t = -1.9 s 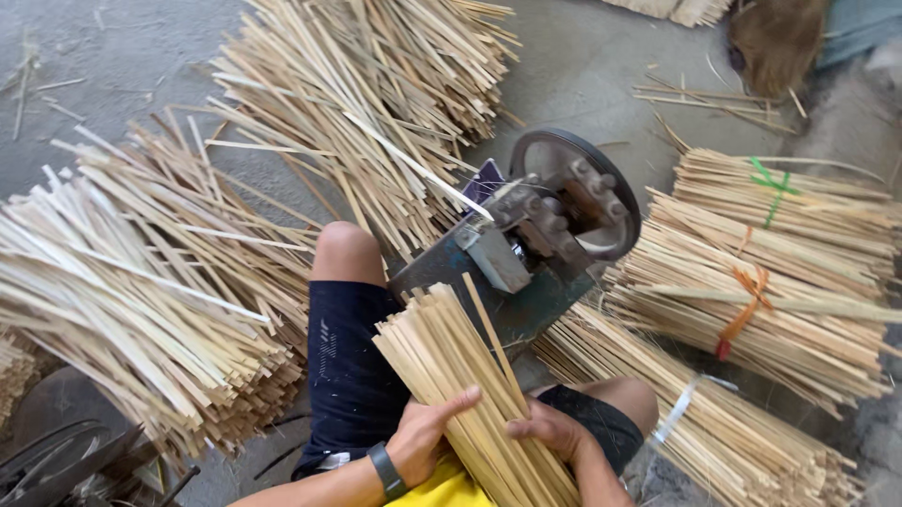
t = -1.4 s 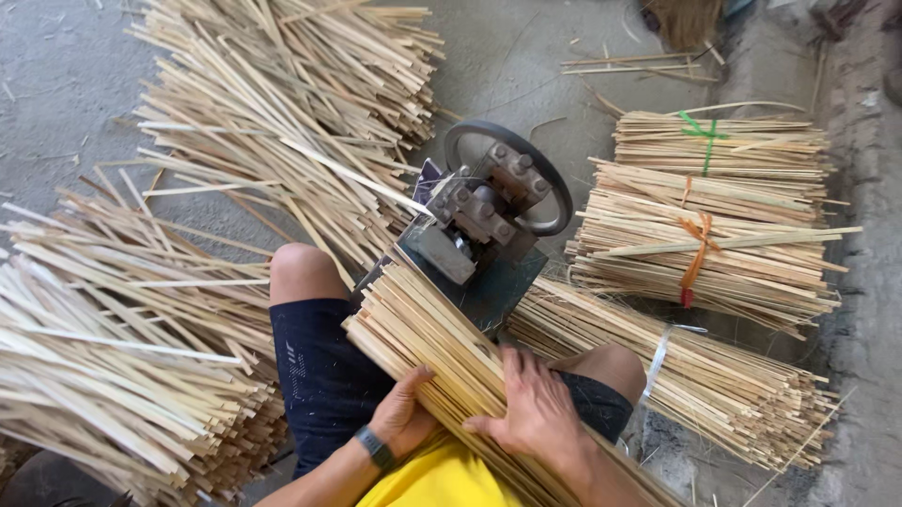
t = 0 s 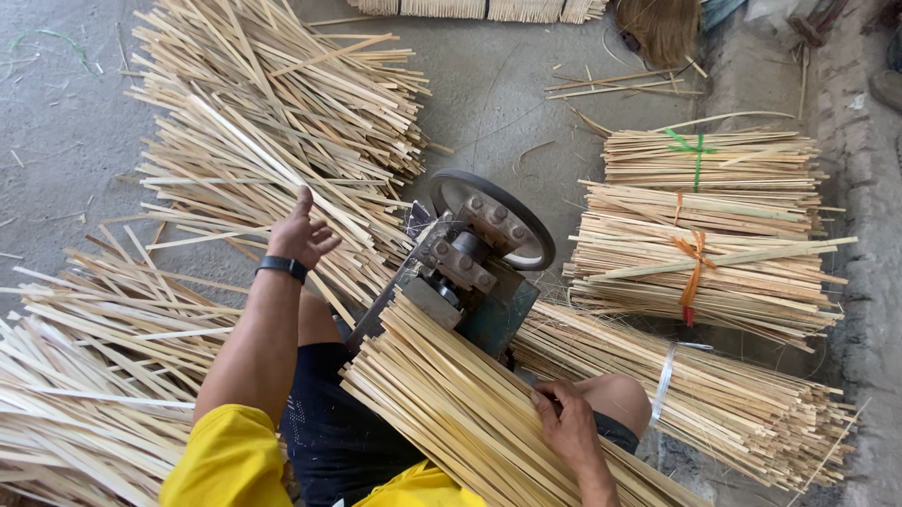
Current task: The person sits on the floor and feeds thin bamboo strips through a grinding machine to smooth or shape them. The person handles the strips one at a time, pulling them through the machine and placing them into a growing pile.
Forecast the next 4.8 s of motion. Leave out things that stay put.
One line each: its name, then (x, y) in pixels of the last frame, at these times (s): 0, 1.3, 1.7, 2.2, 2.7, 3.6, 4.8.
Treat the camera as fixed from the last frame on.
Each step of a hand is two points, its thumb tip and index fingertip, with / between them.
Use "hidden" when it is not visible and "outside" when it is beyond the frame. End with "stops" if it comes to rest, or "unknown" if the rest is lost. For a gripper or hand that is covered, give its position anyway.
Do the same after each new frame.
thin bamboo strip: hidden (495, 300) (274, 127) (283, 115) (327, 121) hidden hidden
thin bamboo strip: hidden hidden hidden (664, 422) (505, 294) hidden hidden
left hand: (306, 192)/(318, 208) (378, 198)/(379, 195) (370, 186)/(377, 183) (329, 178)/(334, 183) (372, 185)/(377, 194) (343, 171)/(350, 184) (357, 183)/(354, 197)
right hand: (536, 392)/(538, 386) (558, 375)/(564, 370) (576, 410)/(576, 405) (645, 410)/(641, 408) (545, 402)/(550, 388) (596, 388)/(597, 371) (552, 364)/(545, 341)

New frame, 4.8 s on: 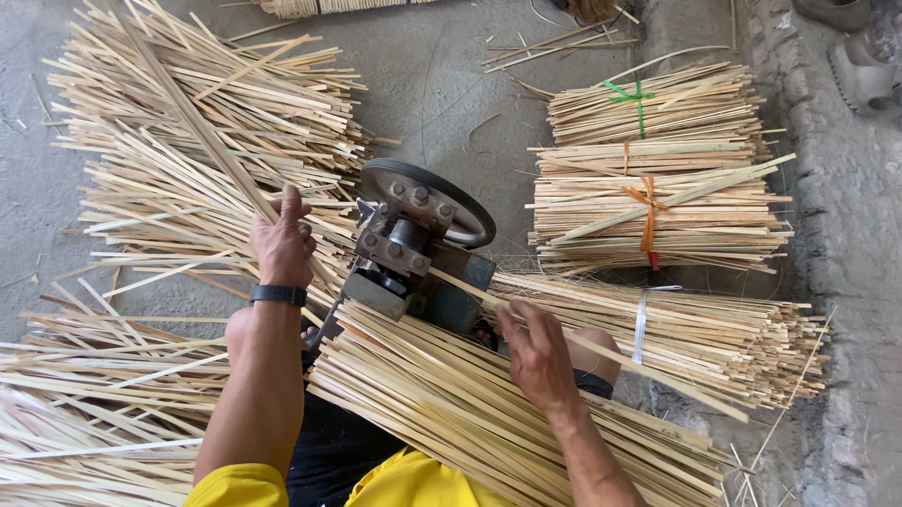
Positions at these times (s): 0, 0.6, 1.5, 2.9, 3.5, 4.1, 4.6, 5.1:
fanned bunch of bamboo strips: (211, 141) (244, 134) (258, 141) (228, 131) (245, 138) (245, 132) (205, 137) (250, 135)
thin bamboo strip: (585, 342) (192, 148) hidden hidden hidden hidden hidden hidden
thin bamboo strip: hidden (577, 367) (332, 215) hidden hidden hidden hidden hidden
thin bamboo strip: hidden hidden hidden (586, 376) (584, 343) (211, 139) hidden hidden
thin bamboo strip: hidden hidden hidden hidden hidden (609, 376) (625, 373) (434, 263)
left hand: (287, 188)/(290, 203) (296, 183)/(310, 194) (306, 183)/(319, 196) (281, 174)/(297, 183) (322, 184)/(325, 188) (303, 180)/(315, 190) (264, 179)/(285, 194) (309, 180)/(314, 191)
right hand: (513, 332)/(501, 311) (558, 365)/(559, 364) (520, 366)/(520, 361) (575, 368)/(569, 356) (534, 334)/(536, 316) (543, 360)/(544, 355) (552, 331)/(553, 328) (527, 363)/(528, 359)

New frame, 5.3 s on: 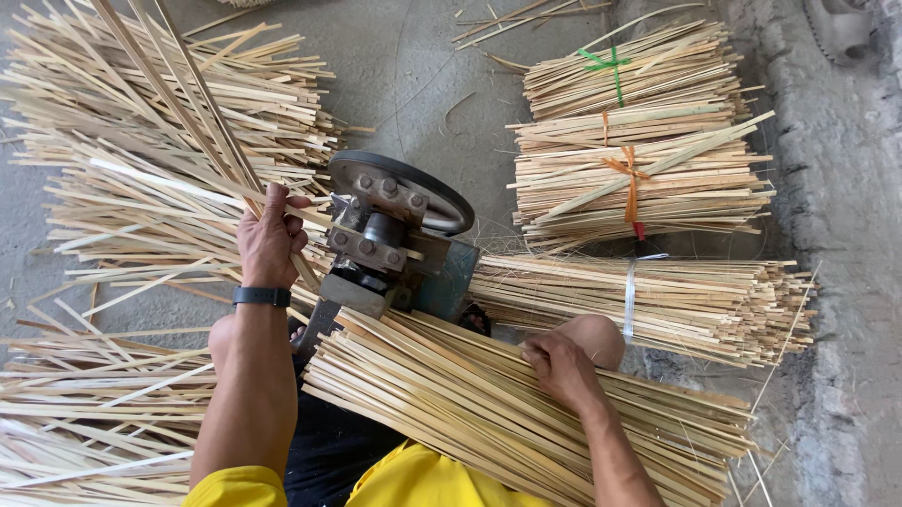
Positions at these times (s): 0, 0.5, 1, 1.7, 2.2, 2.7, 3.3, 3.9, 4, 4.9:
fanned bunch of bamboo strips: (211, 141) (156, 140) (175, 135) (190, 136) (135, 156) (207, 133) (159, 120) (202, 122) (201, 121) (175, 126)
thin bamboo strip: hidden (577, 371) (592, 336) (154, 143) hidden hidden hidden hidden hidden hidden
thin bamboo strip: hidden hidden hidden hidden (615, 345) (414, 260) hidden hidden hidden hidden
thin bamboo strip: hidden hidden hidden hidden hidden hidden (580, 330) (201, 166) (175, 154) hidden
left hand: (272, 186)/(284, 195) (229, 181)/(251, 188) (253, 179)/(259, 191) (251, 181)/(266, 193) (210, 185)/(236, 192) (269, 183)/(284, 197) (225, 172)/(247, 184) (269, 178)/(278, 193) (266, 176)/(273, 191) (254, 179)/(256, 189)
right hand: (527, 355)/(529, 344) (538, 356)/(536, 351) (533, 321)/(529, 312) (540, 357)/(535, 349) (555, 330)/(550, 320) (528, 364)/(528, 352) (499, 310)/(499, 295) (528, 358)/(528, 356) (527, 361)/(526, 353) (569, 328)/(571, 322)

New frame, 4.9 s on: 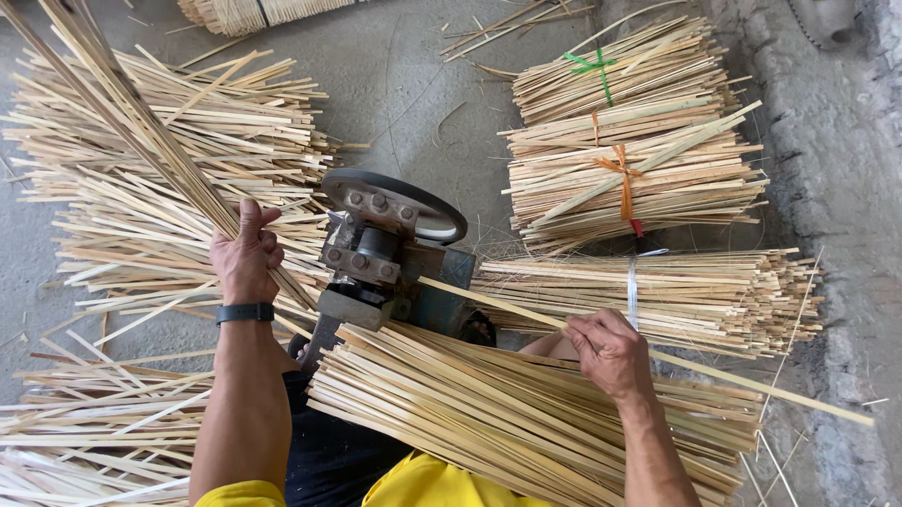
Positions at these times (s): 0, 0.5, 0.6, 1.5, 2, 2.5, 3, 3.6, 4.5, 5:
fanned bunch of bamboo strips: (166, 155) (203, 156) (211, 155) (154, 164) (146, 167) (205, 158) (205, 163) (148, 187) (203, 179) (143, 196)
thin bamboo strip: (645, 351) (410, 265) (352, 244) (135, 208) hidden hidden hidden hidden hidden hidden
thin bamboo strip: hidden hidden hidden hidden (580, 366) (565, 321) (258, 214) hidden hidden hidden
thin bamboo strip: hidden hidden hidden hidden hidden hidden (591, 373) (646, 337) (191, 198) hidden
thin bamboo strip: hidden hidden hidden hidden hidden hidden hidden hidden (621, 389) (607, 339)
left hand: (246, 201)/(249, 211) (275, 203)/(279, 213) (275, 204)/(283, 214) (232, 206)/(235, 216) (226, 210)/(239, 220) (273, 208)/(277, 216) (261, 202)/(275, 213) (216, 211)/(233, 224) (263, 210)/(274, 221) (214, 213)/(234, 224)
right hand: (566, 330)/(568, 324) (486, 386)/(493, 367) (487, 386)/(491, 377) (542, 366)/(534, 361) (551, 359)/(547, 357) (505, 325)/(497, 313) (543, 357)/(539, 355) (569, 316)/(570, 309) (541, 366)/(538, 360) (530, 313)/(529, 307)

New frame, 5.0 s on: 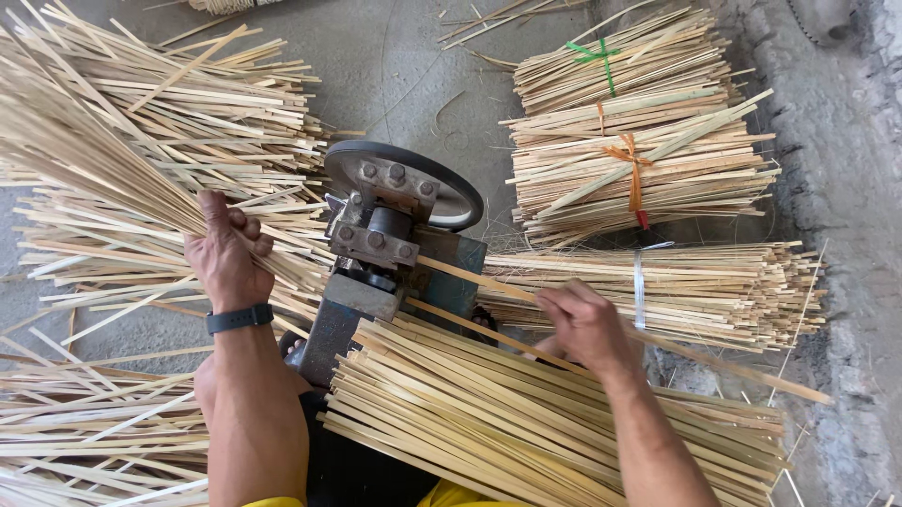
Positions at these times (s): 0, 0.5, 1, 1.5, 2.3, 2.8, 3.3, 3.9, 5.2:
fanned bunch of bamboo strips: (120, 169) (166, 145) (129, 153) (162, 156) (147, 153) (171, 133) (142, 158) (172, 137) (146, 131)
thin bamboo strip: (620, 328) (319, 216) (150, 168) hidden hidden hidden hidden hidden hidden
thin bamboo strip: (564, 363) (579, 369) (639, 327) (364, 234) hidden hidden hidden hidden hidden
thin bamboo strip: hidden hidden hidden hidden (593, 307) (250, 189) hidden hidden hidden
thin bamboo strip: hidden hidden hidden hidden hidden (595, 364) (596, 314) (192, 169) hidden
left hand: (202, 190)/(223, 205) (249, 184)/(258, 199) (219, 186)/(238, 200) (264, 186)/(256, 196) (240, 184)/(239, 197) (262, 184)/(264, 190) (225, 184)/(229, 197) (258, 185)/(263, 193) (221, 181)/(232, 194)
right hand: (539, 302)/(538, 296) (529, 355)/(526, 350) (549, 308)/(549, 301) (517, 367)/(519, 360) (512, 317)/(512, 304) (543, 347)/(539, 345) (506, 301)/(505, 285) (544, 362)/(538, 360) (581, 345)/(574, 344)

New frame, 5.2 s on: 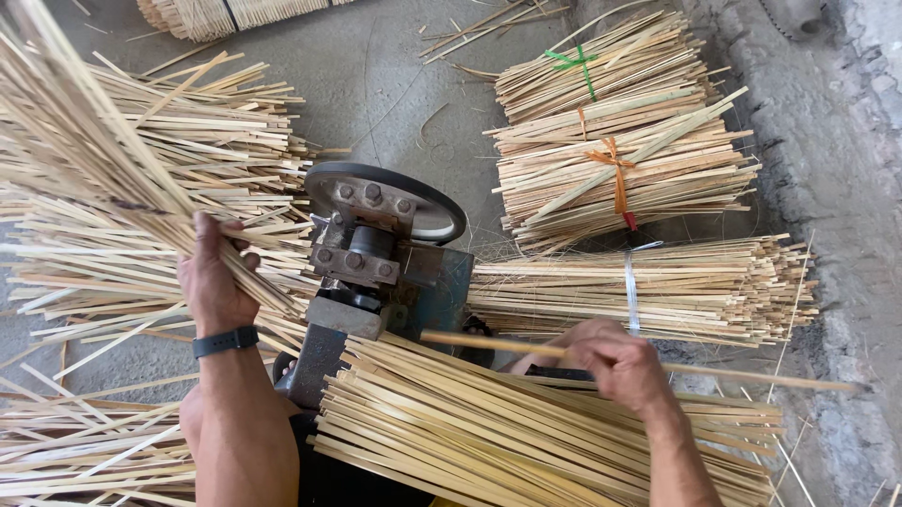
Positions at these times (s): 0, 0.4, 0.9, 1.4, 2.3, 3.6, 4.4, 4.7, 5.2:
fanned bunch of bamboo strips: (120, 169) (126, 176) (140, 173) (115, 183) (143, 175) (126, 171) (117, 185) (132, 173) (102, 193)
thin bamboo strip: (634, 363) (604, 336) (274, 239) (121, 204) hidden hidden hidden hidden hidden
thin bamboo strip: hidden hidden hidden (634, 372) (269, 233) hidden hidden hidden hidden
thin bamboo strip: hidden hidden hidden hidden (580, 381) (148, 202) hidden hidden hidden
thin bamboo strip: hidden hidden hidden hidden hidden (619, 383) (412, 270) (204, 209) hidden
thin bamboo strip: hidden hidden hidden hidden hidden hidden (583, 382) (597, 386) (604, 334)
left hand: (198, 213)/(211, 225) (224, 214)/(223, 221) (236, 216)/(229, 219) (199, 218)/(214, 231) (237, 213)/(236, 214) (222, 215)/(225, 220) (236, 218)/(196, 220) (241, 215)/(237, 216) (191, 214)/(200, 221)
right hand: (570, 354)/(564, 352) (524, 314)/(524, 310) (535, 385)/(533, 381) (579, 359)/(570, 352) (539, 372)/(531, 364) (544, 376)/(536, 363) (514, 370)/(510, 354) (540, 376)/(536, 375) (526, 316)/(525, 309)

